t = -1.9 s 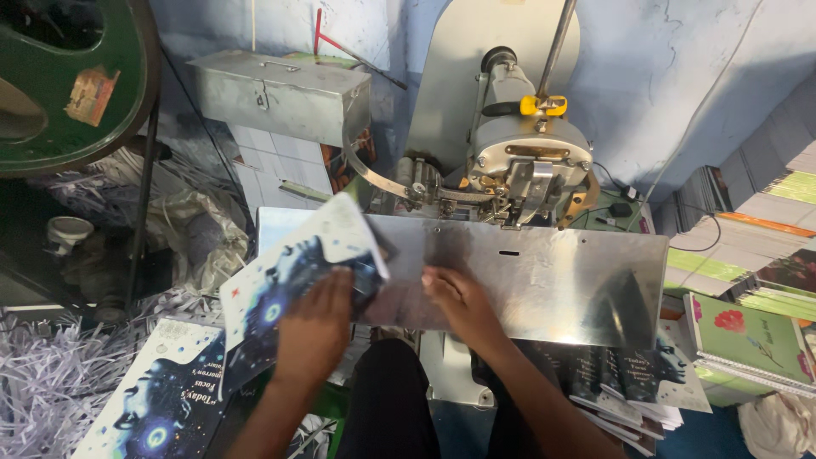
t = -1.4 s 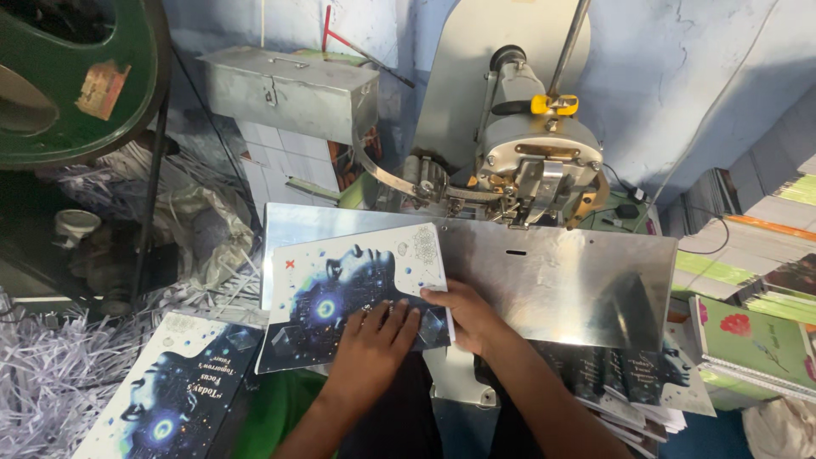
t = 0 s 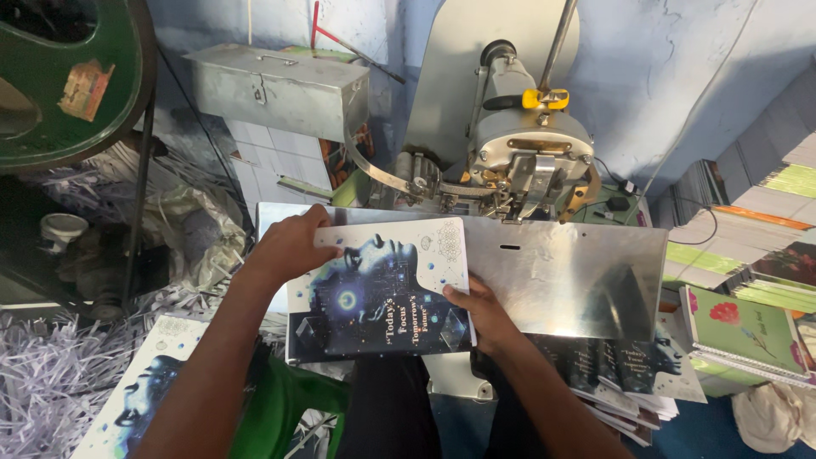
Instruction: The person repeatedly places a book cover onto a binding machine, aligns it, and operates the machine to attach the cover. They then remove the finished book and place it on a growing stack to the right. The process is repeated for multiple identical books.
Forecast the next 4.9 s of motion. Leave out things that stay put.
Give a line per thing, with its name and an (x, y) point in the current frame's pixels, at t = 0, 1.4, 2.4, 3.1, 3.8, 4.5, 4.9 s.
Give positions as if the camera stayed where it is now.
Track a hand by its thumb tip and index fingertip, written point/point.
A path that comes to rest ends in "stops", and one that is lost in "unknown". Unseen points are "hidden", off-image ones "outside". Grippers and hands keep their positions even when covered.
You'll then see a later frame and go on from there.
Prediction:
notebook with blue face cover: (380, 288) (386, 286) (376, 288) (314, 276) (289, 258) (288, 249) (316, 259)
left hand: (338, 254)/(322, 226) (326, 249)/(315, 226) (308, 319)/(314, 293) (238, 311)/(247, 289) (130, 248)/(178, 258) (180, 225)/(187, 212) (239, 208)/(239, 204)
right hand: (445, 290)/(436, 274) (455, 290)/(446, 275) (446, 287)/(437, 272) (429, 333)/(406, 299) (375, 307)/(368, 300) (373, 256)/(365, 249) (399, 230)/(388, 229)

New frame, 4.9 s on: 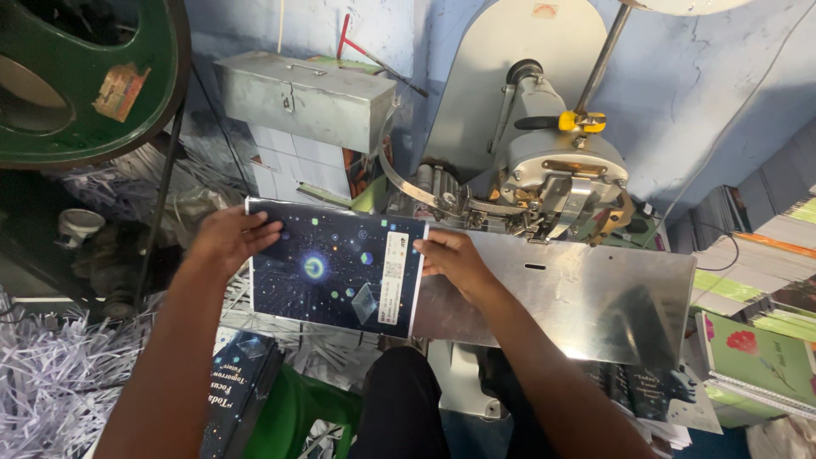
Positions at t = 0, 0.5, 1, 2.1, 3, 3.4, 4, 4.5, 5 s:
notebook with blue face cover: (334, 268) (346, 275) (362, 278) (446, 288) (471, 288) (471, 289) (475, 291) (493, 293) (524, 295)
left hand: (260, 214)/(260, 209) (284, 218)/(278, 215) (303, 219)/(291, 228) (384, 234)/(367, 246) (414, 237)/(395, 247) (414, 236)/(396, 251) (411, 254)/(410, 231) (427, 265)/(430, 233) (456, 267)/(460, 236)
right hand: (419, 243)/(408, 241) (422, 249)/(427, 265) (438, 253)/(444, 266) (525, 263)/(528, 272) (552, 270)/(557, 232) (553, 271)/(557, 236) (554, 271)/(558, 237) (571, 273)/(577, 242) (603, 276)/(609, 241)

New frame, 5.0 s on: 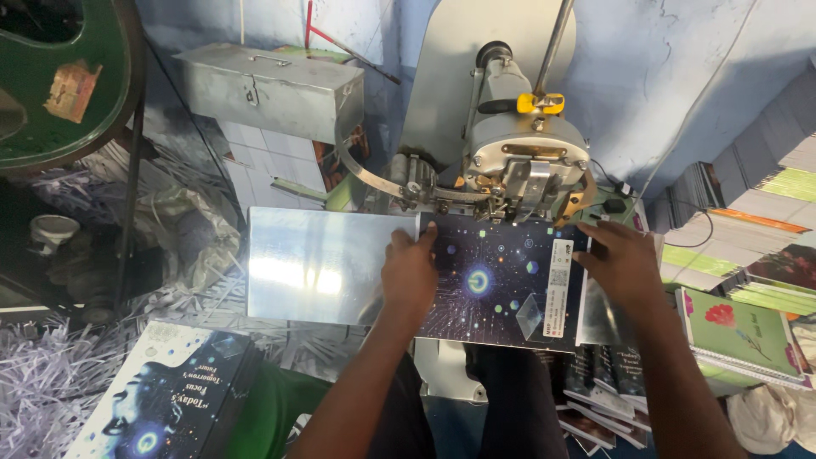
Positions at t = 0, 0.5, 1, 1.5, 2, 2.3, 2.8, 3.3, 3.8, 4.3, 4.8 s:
notebook with blue face cover: (500, 280) (503, 283) (508, 283) (526, 285) (537, 285) (552, 286) (564, 287) (564, 288) (566, 289) (575, 291) (629, 285)
left hand: (431, 256)/(434, 225) (433, 257)/(437, 227) (439, 259)/(442, 227) (456, 260)/(461, 229) (469, 266)/(474, 233) (482, 268)/(485, 236) (494, 267)/(498, 235) (493, 270)/(497, 235) (493, 271)/(495, 236) (498, 284)/(502, 242) (568, 312)/(570, 265)
right hand: (577, 258)/(581, 223) (580, 259)/(584, 226) (578, 259)/(591, 228) (521, 248)/(527, 219) (517, 251)/(532, 220) (532, 251)/(544, 221) (543, 251)/(559, 227) (543, 252)/(558, 228) (549, 260)/(558, 226) (590, 271)/(585, 218) (663, 270)/(666, 240)

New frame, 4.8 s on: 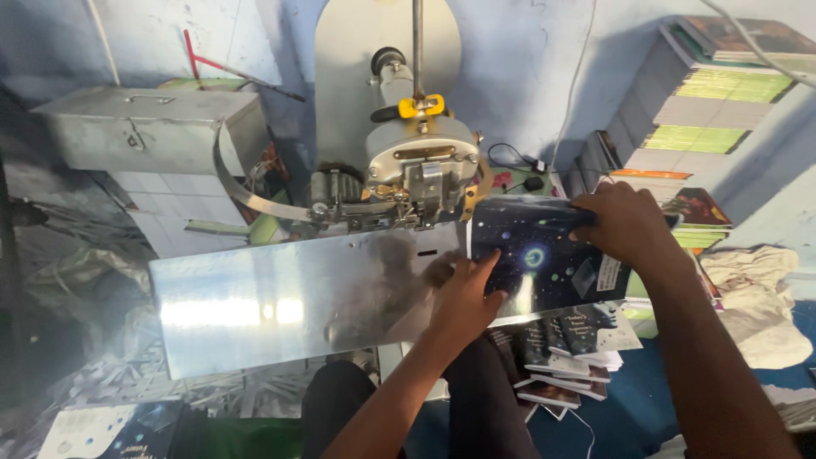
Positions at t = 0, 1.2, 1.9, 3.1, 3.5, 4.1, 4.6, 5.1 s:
notebook with blue face cover: (551, 258) (556, 215) (568, 243) (648, 262) (649, 281) (571, 330) stops
left hand: (503, 295)/(496, 250) (569, 279)/(554, 256) (522, 251)/(527, 264) (537, 270)/(528, 282) (535, 274)/(526, 275) (532, 276)/(525, 276) (533, 276)/(524, 273) (528, 275)/(515, 264)
right hand: (577, 237)/(574, 209) (591, 261)/(590, 227) (533, 301)/(546, 267) (666, 332)/(674, 318) (662, 326)/(673, 314) (617, 335)/(615, 348) (637, 290)/(646, 300) (569, 240)/(599, 212)

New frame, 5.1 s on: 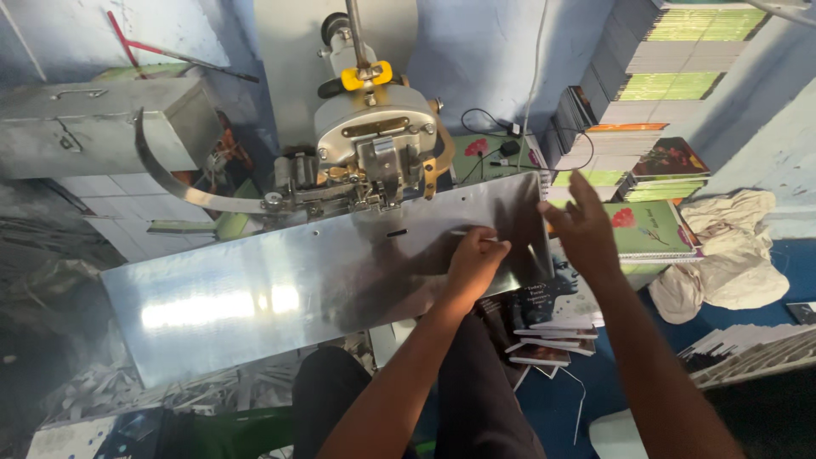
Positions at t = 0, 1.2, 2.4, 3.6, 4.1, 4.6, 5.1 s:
notebook with blue face cover: (92, 440) (92, 440) (92, 440) outside (4, 431) (176, 364) (240, 358)
left hand: (507, 244)/(494, 234) (371, 277)/(358, 249) (172, 451)/(129, 436) outside (17, 438)/(17, 428) (200, 377)/(206, 342) (274, 407)/(282, 358)
right hand: (545, 205)/(574, 173) (400, 268)/(408, 217) (405, 270)/(412, 220) (407, 270)/(414, 219) (390, 271)/(393, 247) (348, 243)/(329, 269) (339, 301)/(327, 297)

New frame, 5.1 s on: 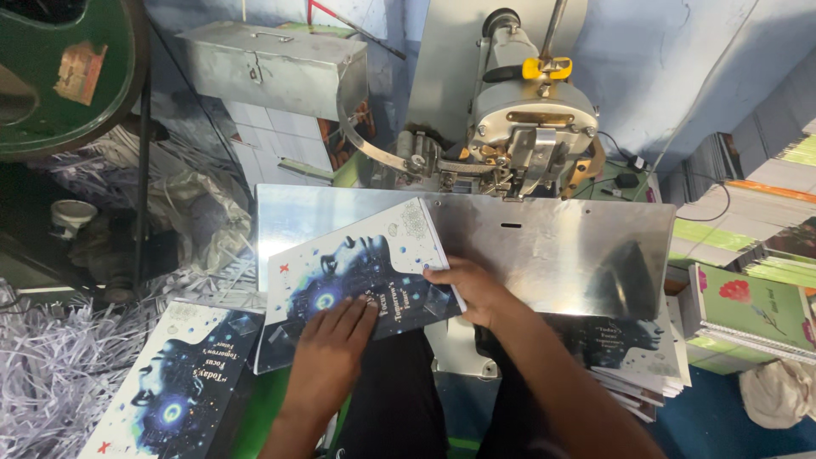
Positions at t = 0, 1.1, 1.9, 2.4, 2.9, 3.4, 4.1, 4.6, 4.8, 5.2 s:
notebook with blue face cover: (357, 286) (378, 286) (378, 273) (356, 272) (299, 252) (280, 251) (266, 236) (310, 242) (323, 243) (347, 245)
left hand: (352, 343)/(371, 304) (344, 253)/(336, 223) (293, 258)/(295, 258) (288, 313)/(291, 298) (238, 312)/(240, 296) (223, 312)/(226, 293) (135, 230)/(154, 236) (230, 205)/(228, 201) (253, 199)/(247, 192) (282, 201)/(269, 196)
right hand: (427, 272)/(414, 266) (446, 287)/(433, 274) (454, 282)/(442, 265) (434, 275)/(427, 255) (432, 299)/(432, 234) (401, 322)/(386, 284) (358, 245)/(352, 244) (390, 205)/(384, 207) (399, 205)/(397, 206) (417, 212)/(434, 232)

